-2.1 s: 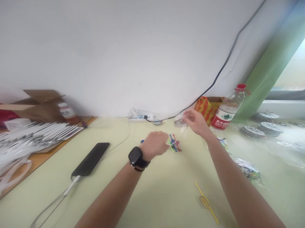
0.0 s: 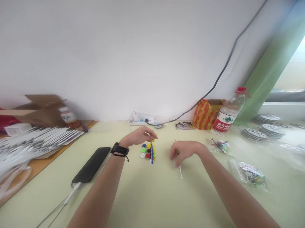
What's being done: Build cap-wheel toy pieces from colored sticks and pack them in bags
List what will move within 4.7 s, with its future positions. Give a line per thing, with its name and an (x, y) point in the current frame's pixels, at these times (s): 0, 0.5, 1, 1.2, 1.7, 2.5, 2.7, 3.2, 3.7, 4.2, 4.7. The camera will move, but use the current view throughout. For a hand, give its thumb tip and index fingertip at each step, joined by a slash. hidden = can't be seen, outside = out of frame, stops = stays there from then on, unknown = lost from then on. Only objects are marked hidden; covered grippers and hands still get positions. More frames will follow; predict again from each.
yellow cap wheel: hidden (162, 136) (164, 138) (163, 140) (159, 145) stops
yellow stick: (151, 135) (162, 136) (166, 136) (167, 136) (170, 150) stops
blue cap wheel: hidden hidden hidden hidden hidden (161, 152) (161, 152) (162, 141) (164, 129) (165, 134) (164, 146)
blue stick: hidden hidden hidden hidden hidden (161, 153) (161, 154) (160, 148) (165, 133) (166, 134) (169, 146)
green cap wheel: hidden hidden hidden hidden (182, 150) (182, 150) (182, 150) (182, 150) (182, 150) (182, 150) (177, 143)
green stick: hidden hidden hidden hidden (180, 150) (180, 150) (180, 150) (180, 150) (180, 150) (180, 150) (176, 143)
left hand: (156, 139)/(157, 140) (162, 135)/(163, 137) (165, 141)/(164, 140) (165, 144)/(162, 143) (160, 148)/(161, 145) (169, 140)/(169, 137) (164, 137)/(165, 138) (164, 139)/(163, 139) (165, 132)/(165, 132) (168, 138)/(165, 138) (166, 152)/(165, 151)
right hand: (175, 164)/(172, 159) (163, 138)/(161, 136) (165, 139)/(163, 137) (167, 141)/(164, 139) (178, 147)/(180, 145) (169, 138)/(170, 139) (165, 146)/(166, 147) (163, 147)/(165, 145) (164, 134)/(164, 129) (166, 137)/(163, 136) (179, 151)/(177, 145)

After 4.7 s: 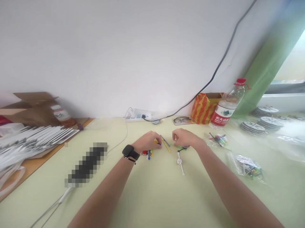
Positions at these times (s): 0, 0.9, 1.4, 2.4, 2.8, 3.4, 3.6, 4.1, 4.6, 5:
green cap wheel: (173, 139) (165, 128) (163, 129) (157, 141) (155, 146) stops
green stick: (172, 140) (165, 128) (165, 128) (165, 142) stops
red cap wheel: hidden hidden hidden hidden (174, 129) (164, 127) (164, 130) (162, 135) (161, 141) (160, 146)
red stick: hidden (178, 141) hidden hidden (174, 131) (164, 127) (165, 130) (167, 137) (169, 145) (169, 145)
black cap wheel: (183, 147) (183, 147) (183, 147) (183, 147) (183, 147) (183, 147) (183, 147) (183, 147) (182, 141) (182, 138)
black stick: (182, 149) (182, 149) (182, 149) (182, 149) (182, 149) (182, 149) (182, 149) (182, 149) (182, 149) (179, 140)
left hand: (162, 148)/(161, 147) (166, 131)/(165, 125) (166, 131)/(167, 129) (157, 150)/(157, 142) (162, 136)/(162, 132) (166, 130)/(166, 127) (166, 132)/(167, 130) (165, 146)/(163, 146) (163, 149)/(164, 144) (162, 139)/(162, 135)
right hand: (176, 146)/(174, 141) (166, 128)/(167, 126) (166, 131)/(165, 129) (181, 142)/(180, 139) (175, 128)/(173, 127) (165, 127)/(164, 129) (166, 131)/(164, 130) (168, 135)/(165, 134) (176, 149)/(175, 145) (181, 141)/(180, 140)

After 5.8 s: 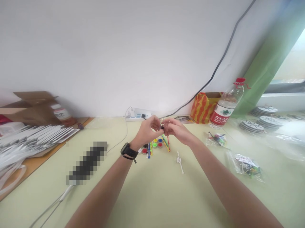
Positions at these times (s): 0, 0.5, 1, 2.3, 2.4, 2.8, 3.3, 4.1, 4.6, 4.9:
black cap wheel: (163, 127) (162, 130) (158, 155) (152, 151) stops
black stick: (163, 126) (164, 132) (174, 146) (173, 145) (173, 145) (173, 145) (173, 145) hidden hidden hidden
white cap wheel: (178, 160) (178, 160) (178, 160) (165, 128) (165, 128) (164, 132) (167, 156) (163, 153) (161, 152) (161, 150)
white stick: (180, 162) (180, 162) (180, 162) (166, 128) (166, 128) (164, 129) hidden hidden hidden hidden
left hand: (162, 131)/(161, 126) (163, 136)/(161, 135) (158, 160)/(163, 156) (167, 131)/(169, 129) (166, 131)/(168, 129) (164, 135)/(164, 134) (166, 160)/(167, 158) (153, 149)/(156, 140) (155, 143)/(156, 140) (159, 151)/(160, 141)
right hand: (167, 129)/(164, 125) (164, 134)/(162, 133) (173, 146)/(178, 146) (166, 131)/(164, 129) (166, 130)/(165, 129) (165, 131)/(167, 132) (171, 139)/(171, 137) (165, 156)/(168, 147) (161, 149)/(164, 143) (162, 154)/(160, 143)

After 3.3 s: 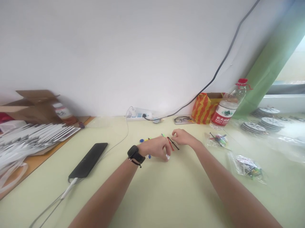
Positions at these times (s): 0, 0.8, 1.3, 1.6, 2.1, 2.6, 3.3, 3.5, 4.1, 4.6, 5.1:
red stick: (171, 145) hidden hidden hidden hidden hidden hidden (168, 145) (167, 150) (166, 150) (166, 152)
black stick: (174, 144) hidden hidden hidden hidden hidden hidden (169, 146) (168, 150) (167, 151) (167, 153)
white cap wheel: (168, 156) (164, 153) (162, 152) (162, 150) (162, 149) (159, 150) stops
left hand: (167, 160)/(169, 159) (154, 149)/(157, 140) (156, 143)/(157, 139) (160, 151)/(161, 141) (156, 153)/(158, 142) (156, 152)/(158, 146) (144, 140)/(141, 137) (144, 141)/(142, 140) (147, 140)/(144, 140) (150, 137)/(148, 136) (158, 145)/(157, 141)
right hand: (172, 139)/(172, 137) (166, 156)/(169, 147) (162, 149)/(165, 143) (163, 154)/(161, 143) (163, 151)/(162, 143) (162, 152)/(162, 146) (162, 145)/(160, 143) (167, 139)/(166, 139) (165, 141)/(163, 139) (166, 141)/(160, 141) (163, 144)/(161, 143)

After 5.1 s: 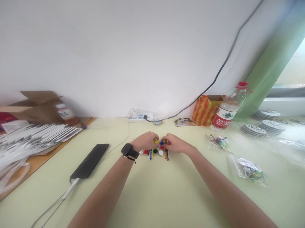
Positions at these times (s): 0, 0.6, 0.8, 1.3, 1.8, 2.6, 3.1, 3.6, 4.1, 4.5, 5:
clear plastic bag: (219, 143) (219, 143) (219, 143) (219, 143) (205, 140) (196, 145) (190, 146) (187, 136) (188, 132) (184, 131) (210, 137)
left hand: (159, 146)/(158, 142) (159, 143)/(157, 142) (152, 136)/(152, 135) (154, 131)/(155, 134) (163, 162)/(167, 146) (161, 138)/(161, 135) (175, 150)/(171, 155) (175, 138)/(175, 135) (173, 143)/(180, 131) (182, 148)/(182, 131) (179, 143)/(184, 138)
right hand: (164, 146)/(162, 144) (163, 144)/(161, 143) (164, 141)/(162, 141) (191, 134)/(191, 131) (203, 151)/(203, 142) (206, 146)/(206, 142) (199, 140)/(199, 145) (192, 130)/(192, 134) (194, 124)/(191, 127) (191, 124)/(188, 126) (219, 127)/(216, 128)

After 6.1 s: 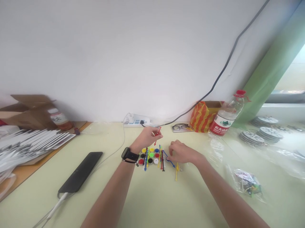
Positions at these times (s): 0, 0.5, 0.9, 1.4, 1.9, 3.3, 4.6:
red cap wheel: (156, 133) (157, 136) (165, 142) (169, 141) (170, 149) hidden (168, 153)
red stick: (157, 136) (160, 132) (167, 140) (170, 144) (186, 162) stops
blue cap wheel: (193, 160) (193, 160) (193, 160) (193, 160) (193, 160) (176, 153) (173, 153)
blue stick: (169, 160) (181, 163) (192, 157) stops
green stick with cap wheel: (181, 154) (181, 155) (197, 157) (197, 157) (197, 157) (197, 157) (178, 138)
yellow stick with cap wheel: (177, 169) (191, 173) (206, 162) stops
left hand: (165, 136)/(161, 138) (162, 129)/(164, 135) (170, 142)/(168, 141) (172, 142)/(170, 141) (173, 153)/(172, 151) (179, 157)/(181, 155) (182, 144)/(182, 140)
right hand: (168, 160)/(172, 158) (182, 164)/(181, 162) (179, 148)/(178, 145) (169, 141)/(170, 139) (175, 149)/(173, 144) (185, 149)/(183, 148) (180, 142)/(179, 141)

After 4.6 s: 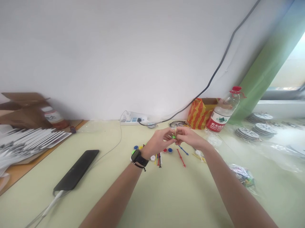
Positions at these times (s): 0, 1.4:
left hand: (178, 141)/(178, 137) (167, 159)/(170, 152)
right hand: (176, 139)/(176, 139) (200, 154)/(199, 148)

